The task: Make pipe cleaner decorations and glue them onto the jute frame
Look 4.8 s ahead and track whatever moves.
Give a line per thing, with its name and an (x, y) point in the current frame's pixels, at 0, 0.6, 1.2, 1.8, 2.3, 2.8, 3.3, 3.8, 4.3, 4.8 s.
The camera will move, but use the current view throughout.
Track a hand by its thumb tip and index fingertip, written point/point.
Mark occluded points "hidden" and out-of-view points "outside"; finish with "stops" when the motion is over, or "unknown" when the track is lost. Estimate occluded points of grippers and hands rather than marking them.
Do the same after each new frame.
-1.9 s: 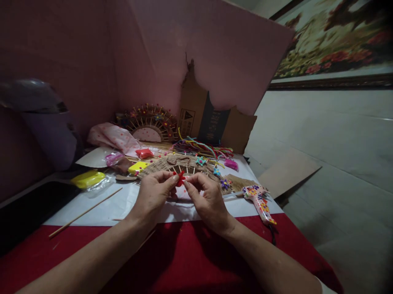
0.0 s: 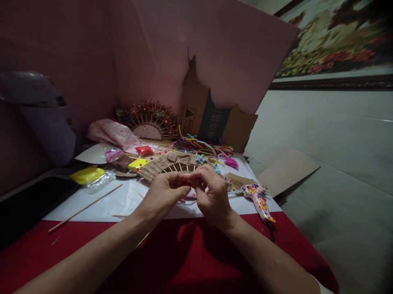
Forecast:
red pipe cleaner flower: hidden (184, 177) (184, 177) (184, 182) (183, 188) (185, 183) (189, 175) (189, 174) (189, 173) (190, 178)
left hand: (194, 189)/(197, 183) (190, 178)/(189, 179) (186, 173)/(185, 177) (188, 177)/(184, 182) (185, 182)/(186, 185) (185, 186)/(187, 182) (193, 182)/(191, 178) (194, 179)/(189, 184) (192, 175)/(188, 183) (193, 174)/(189, 185)
right hand: (195, 181)/(188, 182) (186, 176)/(188, 181) (187, 175)/(188, 180) (184, 184)/(187, 187) (185, 189)/(187, 189) (184, 185)/(188, 185) (191, 175)/(194, 179) (190, 174)/(194, 179) stops

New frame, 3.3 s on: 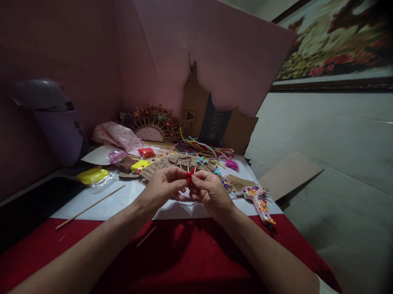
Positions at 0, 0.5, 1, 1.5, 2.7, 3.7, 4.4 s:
left hand: (193, 183)/(191, 179) (195, 180)/(189, 185) (192, 176)/(188, 184) (193, 175)/(189, 185) (184, 179)/(184, 186) (184, 178)/(186, 180) (181, 180)/(184, 188)
right hand: (191, 176)/(194, 180) (190, 175)/(195, 180) (195, 171)/(193, 179) (193, 173)/(193, 183) (185, 179)/(188, 182) (189, 178)/(191, 183) (187, 182)/(189, 187)

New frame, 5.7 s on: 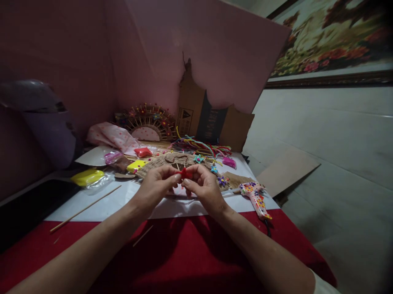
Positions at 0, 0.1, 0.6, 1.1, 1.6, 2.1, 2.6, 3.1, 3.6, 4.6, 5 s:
red pipe cleaner flower: (185, 174) (181, 172) (182, 174) (177, 173) (180, 177) (181, 177) (180, 174) (182, 183) (187, 180) stops
left hand: (185, 176)/(181, 179) (182, 172)/(178, 177) (183, 171)/(182, 179) (178, 168)/(174, 181) (182, 172)/(178, 184) (181, 171)/(178, 184) (181, 170)/(180, 179) (184, 175)/(179, 175) (183, 178)/(186, 180) (186, 176)/(183, 188) (186, 176)/(182, 187)
right hand: (182, 180)/(186, 175) (187, 176)/(187, 171) (184, 177)/(187, 182) (182, 177)/(180, 181) (184, 183)/(182, 185) (183, 184)/(181, 190) (190, 174)/(187, 178) (183, 174)/(181, 174) (185, 173)/(187, 177) stops

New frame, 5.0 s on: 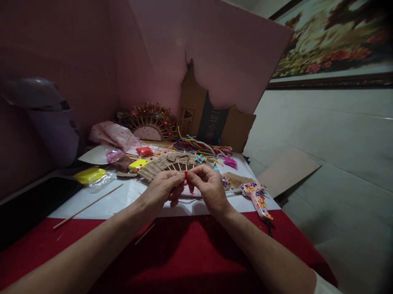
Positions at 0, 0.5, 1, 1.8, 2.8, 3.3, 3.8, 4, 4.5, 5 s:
red pipe cleaner flower: (187, 178) (188, 180) (188, 176) (188, 184) (185, 177) (183, 181) (181, 184) (182, 186) (181, 184) (181, 180)
left hand: (189, 175)/(184, 186) (189, 177)/(182, 185) (186, 169)/(184, 178) (183, 180)/(188, 182) (185, 179)/(186, 181) (184, 178)/(186, 182) (186, 177)/(181, 179) (187, 178)/(181, 180) (186, 176)/(180, 177) (186, 173)/(180, 176)
right hand: (187, 172)/(190, 176) (187, 172)/(190, 177) (189, 170)/(192, 175) (185, 174)/(191, 176) (189, 173)/(188, 172) (184, 178)/(188, 180) (184, 181)/(186, 180) (188, 181)/(186, 186) (187, 179)/(183, 181) (187, 178)/(184, 179)

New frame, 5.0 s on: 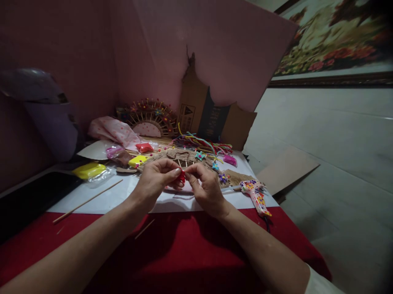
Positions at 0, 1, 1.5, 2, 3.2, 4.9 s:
red pipe cleaner flower: (182, 176) (180, 170) (183, 172) (185, 172) (175, 174) (167, 194)
left hand: (187, 169)/(181, 172) (185, 169)/(181, 173) (186, 171)/(183, 170) (188, 169)/(182, 176) (181, 167)/(177, 175) (179, 222)/(182, 227)
right hand: (188, 174)/(184, 175) (188, 178)/(182, 177) (190, 166)/(187, 172) (188, 168)/(187, 175) (190, 175)/(185, 172) (202, 161)/(198, 160)

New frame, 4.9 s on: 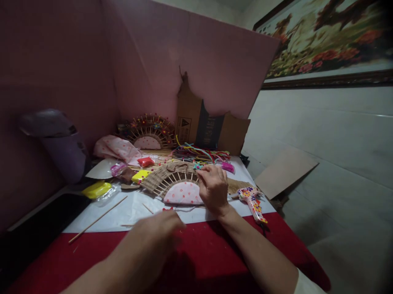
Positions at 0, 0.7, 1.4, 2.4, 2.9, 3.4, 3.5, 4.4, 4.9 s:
red pipe cleaner flower: (168, 211) (171, 208) (175, 176) (182, 183) (209, 195) (235, 207) (241, 210) (189, 196) (187, 193)
floral patterned hot glue gun: (252, 200) (252, 200) hidden (256, 198) (259, 195) (291, 190) (284, 185) (195, 145) (193, 158)
left hand: (180, 238)/(183, 241) (168, 210)/(169, 211) (174, 181)/(174, 178) (184, 187)/(187, 186) (242, 212)/(247, 216) (241, 208)/(244, 212) (234, 207)/(238, 211) (186, 197)/(189, 201) (184, 192)/(185, 198)
right hand: (199, 175)/(196, 174) (195, 179)/(192, 177) (230, 168)/(225, 171) (258, 207)/(255, 200) (261, 203)/(260, 201) (289, 196)/(280, 192) (281, 192)/(270, 190) (192, 149)/(195, 163) (191, 159)/(196, 174)

